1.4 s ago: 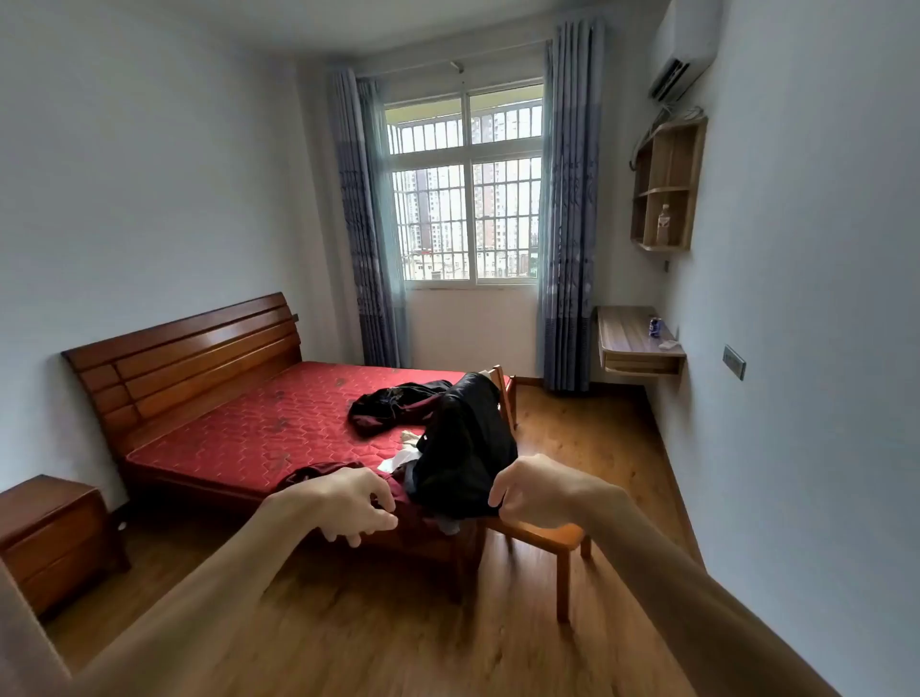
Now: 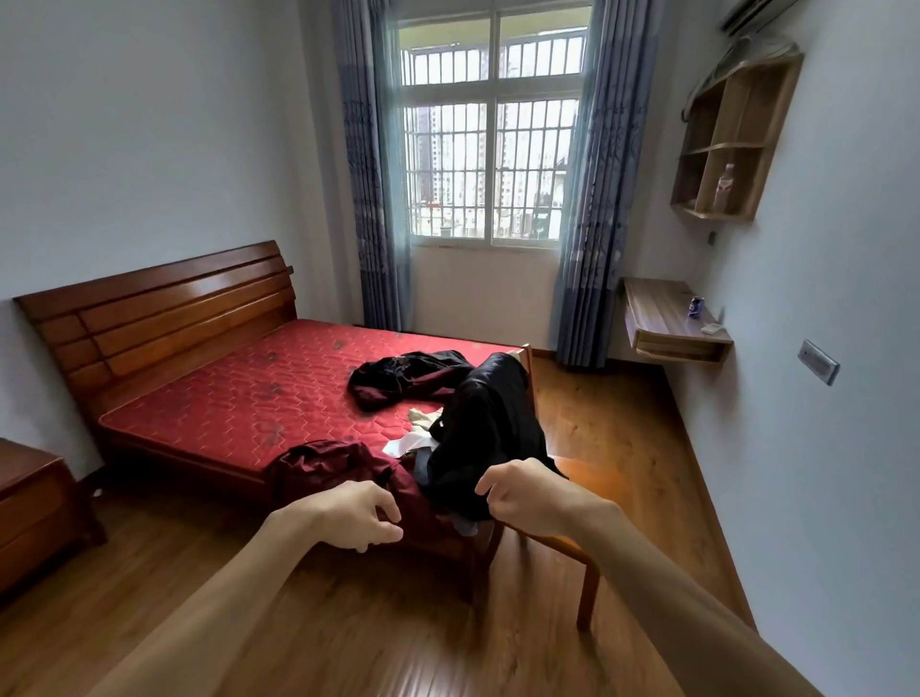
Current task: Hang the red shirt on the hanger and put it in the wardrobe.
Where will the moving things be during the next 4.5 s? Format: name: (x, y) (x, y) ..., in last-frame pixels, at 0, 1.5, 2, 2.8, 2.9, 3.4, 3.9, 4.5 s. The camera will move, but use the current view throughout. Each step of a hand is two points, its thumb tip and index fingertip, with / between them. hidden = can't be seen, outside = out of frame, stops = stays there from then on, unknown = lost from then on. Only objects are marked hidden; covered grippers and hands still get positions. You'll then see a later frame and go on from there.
dark red button-up shirt: (342, 471) (342, 471) (342, 471) (342, 471) (342, 471) (343, 465) (333, 445) (354, 388)
left hand: (403, 531)/(401, 519) (364, 398)/(361, 404) (346, 400)/(346, 407) (355, 424)/(354, 430) (356, 436)/(355, 440) (342, 468)/(347, 469) (338, 448)/(347, 430) (330, 374)/(327, 371)
right hand: (499, 498)/(475, 489) (415, 382)/(415, 390) (395, 388)/(395, 395) (392, 415)/(393, 421) (391, 424)/(389, 430) (379, 452)/(384, 447) (362, 435)/(367, 429) (362, 364)/(369, 357)

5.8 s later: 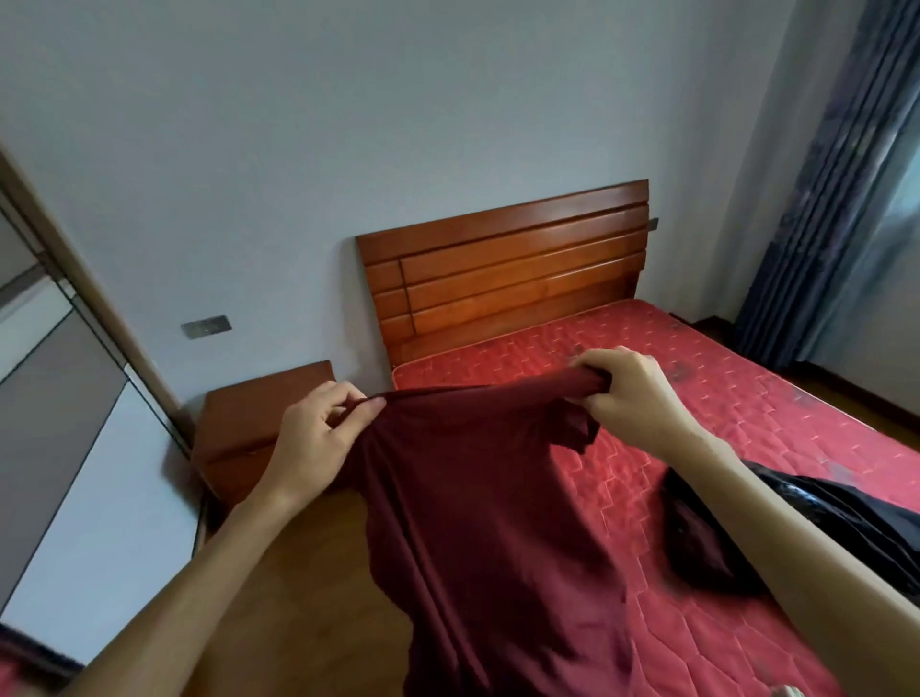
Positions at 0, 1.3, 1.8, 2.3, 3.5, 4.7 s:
dark red button-up shirt: (489, 532) (298, 483) (321, 516) (324, 529) (323, 515) outside
left hand: (381, 403)/(374, 420) (231, 403)/(249, 417) (248, 368)/(264, 386) (144, 452)/(158, 460) (178, 413)/(169, 424) outside
right hand: (575, 397)/(565, 387) (347, 300)/(365, 287) (347, 470)/(350, 474) (366, 381)/(394, 408) (302, 417)/(283, 410) outside

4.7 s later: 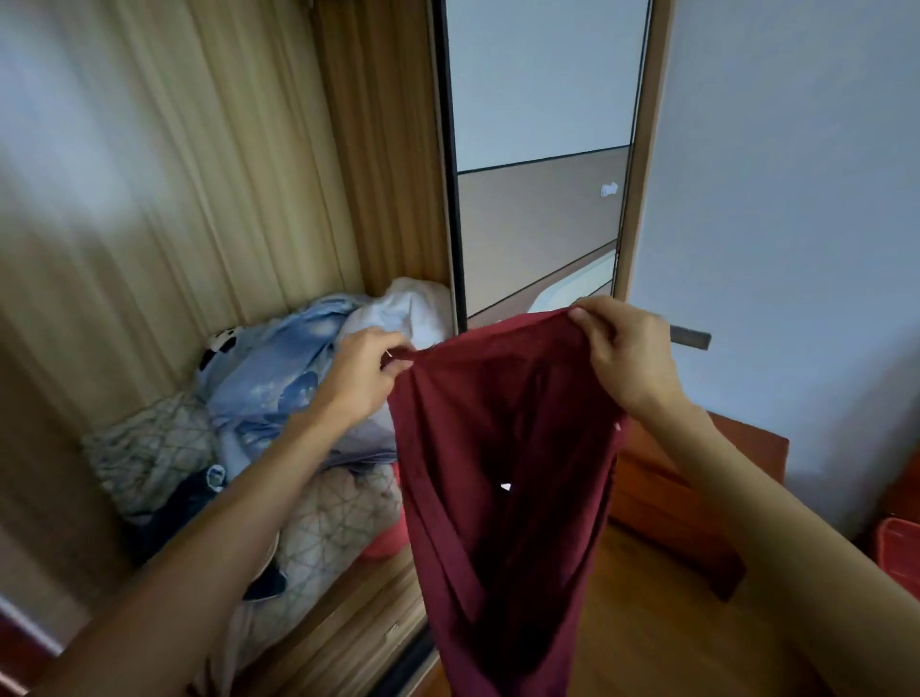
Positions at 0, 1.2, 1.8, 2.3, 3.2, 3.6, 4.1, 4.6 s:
dark red button-up shirt: (506, 481) (378, 366) (349, 338) (298, 302) (145, 229) (5, 188) outside (17, 223)
left hand: (409, 366)/(413, 354) (295, 263)/(307, 253) (217, 223)/(243, 209) (208, 244)/(195, 260) (39, 78)/(69, 106) outside outside outside
right hand: (579, 309)/(569, 313) (429, 292)/(413, 269) (368, 281)/(375, 275) (311, 194)/(318, 195) outside/(45, 80) outside outside outside

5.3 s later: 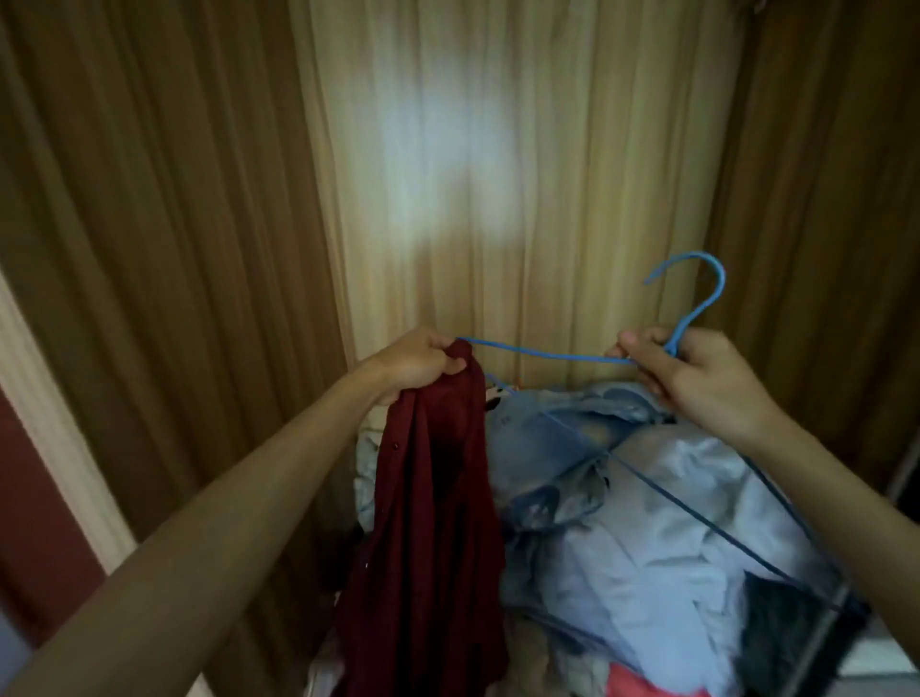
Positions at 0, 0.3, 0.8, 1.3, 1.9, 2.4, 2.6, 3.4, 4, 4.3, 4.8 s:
dark red button-up shirt: (428, 532) (476, 622) (701, 693) outside (615, 597) (531, 596) (514, 581) (491, 543) (463, 383) (438, 320) (372, 157)
blue wire hanger: (654, 417) (766, 586) (850, 647) (887, 647) (802, 491) (540, 478) (505, 464) (475, 402) (331, 130) (319, 103) outside
left hand: (459, 366)/(471, 372) (521, 420)/(521, 429) (898, 516)/(916, 551) (843, 533)/(852, 530) (737, 392)/(738, 386) (507, 398)/(518, 393) (493, 396)/(502, 386) (478, 333)/(488, 317) (453, 204)/(419, 122) (392, 166)/(400, 133) outside
right hand: (626, 332)/(619, 367) (758, 503)/(741, 527) (812, 544)/(826, 479) (885, 501)/(867, 463) (688, 666)/(720, 638) (772, 534)/(776, 540) (748, 462)/(744, 481) (581, 424)/(610, 458) (395, 87)/(392, 155) (384, 171)/(354, 144) (351, 5)/(344, 77)

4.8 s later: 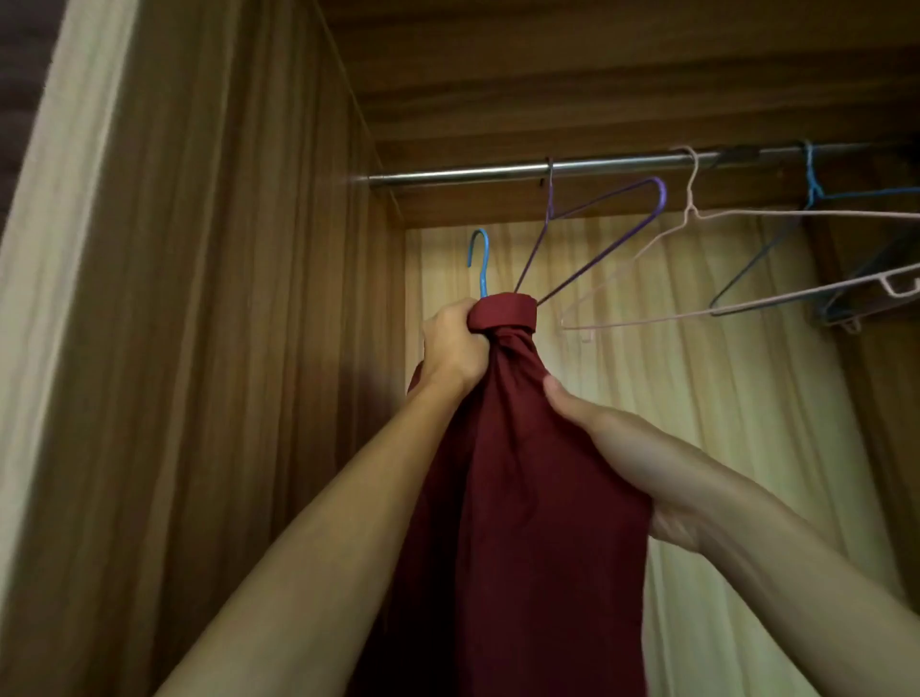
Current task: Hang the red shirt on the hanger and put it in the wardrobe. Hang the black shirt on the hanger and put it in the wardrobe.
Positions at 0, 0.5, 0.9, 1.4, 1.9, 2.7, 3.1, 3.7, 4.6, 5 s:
dark red button-up shirt: (525, 517) (492, 422) (440, 431) (449, 501) (445, 583) (445, 583) (445, 583) hidden hidden hidden
blue wire hanger: (484, 323) (459, 229) (422, 244) (411, 236) (411, 236) hidden hidden hidden hidden hidden
left hand: (466, 339)/(490, 319) (446, 312)/(426, 286) (413, 317)/(387, 303) (403, 371)/(392, 362) (409, 645)/(396, 595) unknown
right hand: (535, 387)/(511, 445) (475, 236)/(468, 268) (436, 256)/(425, 280) (471, 314)/(448, 364) (602, 647)/(579, 600) unknown

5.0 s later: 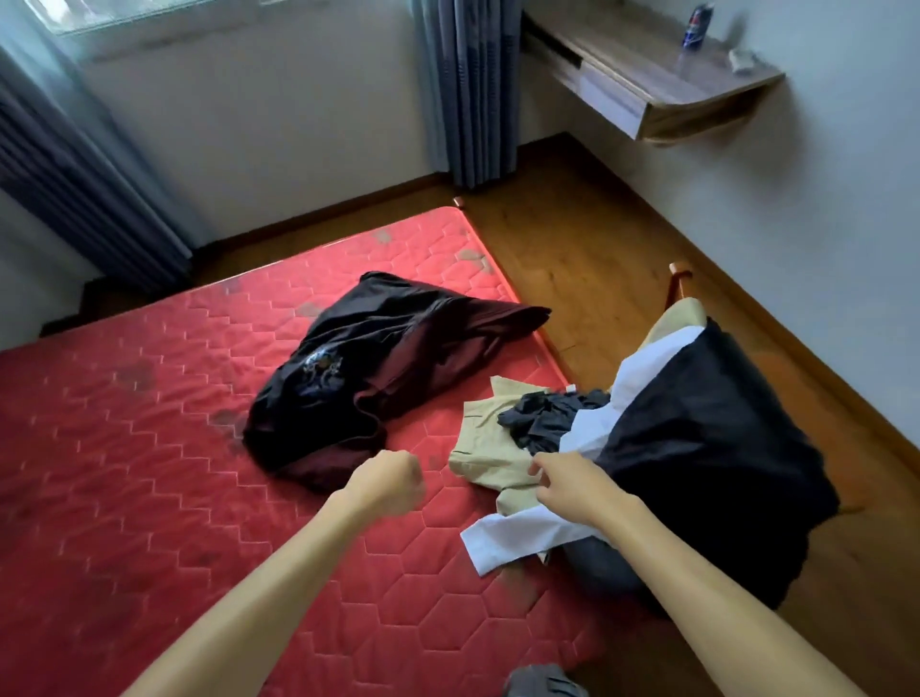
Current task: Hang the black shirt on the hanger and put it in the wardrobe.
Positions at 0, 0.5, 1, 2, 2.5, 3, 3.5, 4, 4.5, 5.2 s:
black shirt: (719, 460) (719, 460) (687, 472) (764, 472) (855, 505) outside outside hidden hidden hidden
left hand: (420, 482)/(412, 489) (651, 469)/(641, 451) (708, 465)/(684, 470) (780, 372)/(797, 374) outside unknown
right hand: (547, 485)/(532, 471) (752, 485)/(774, 535) (820, 494)/(837, 530) outside outside unknown

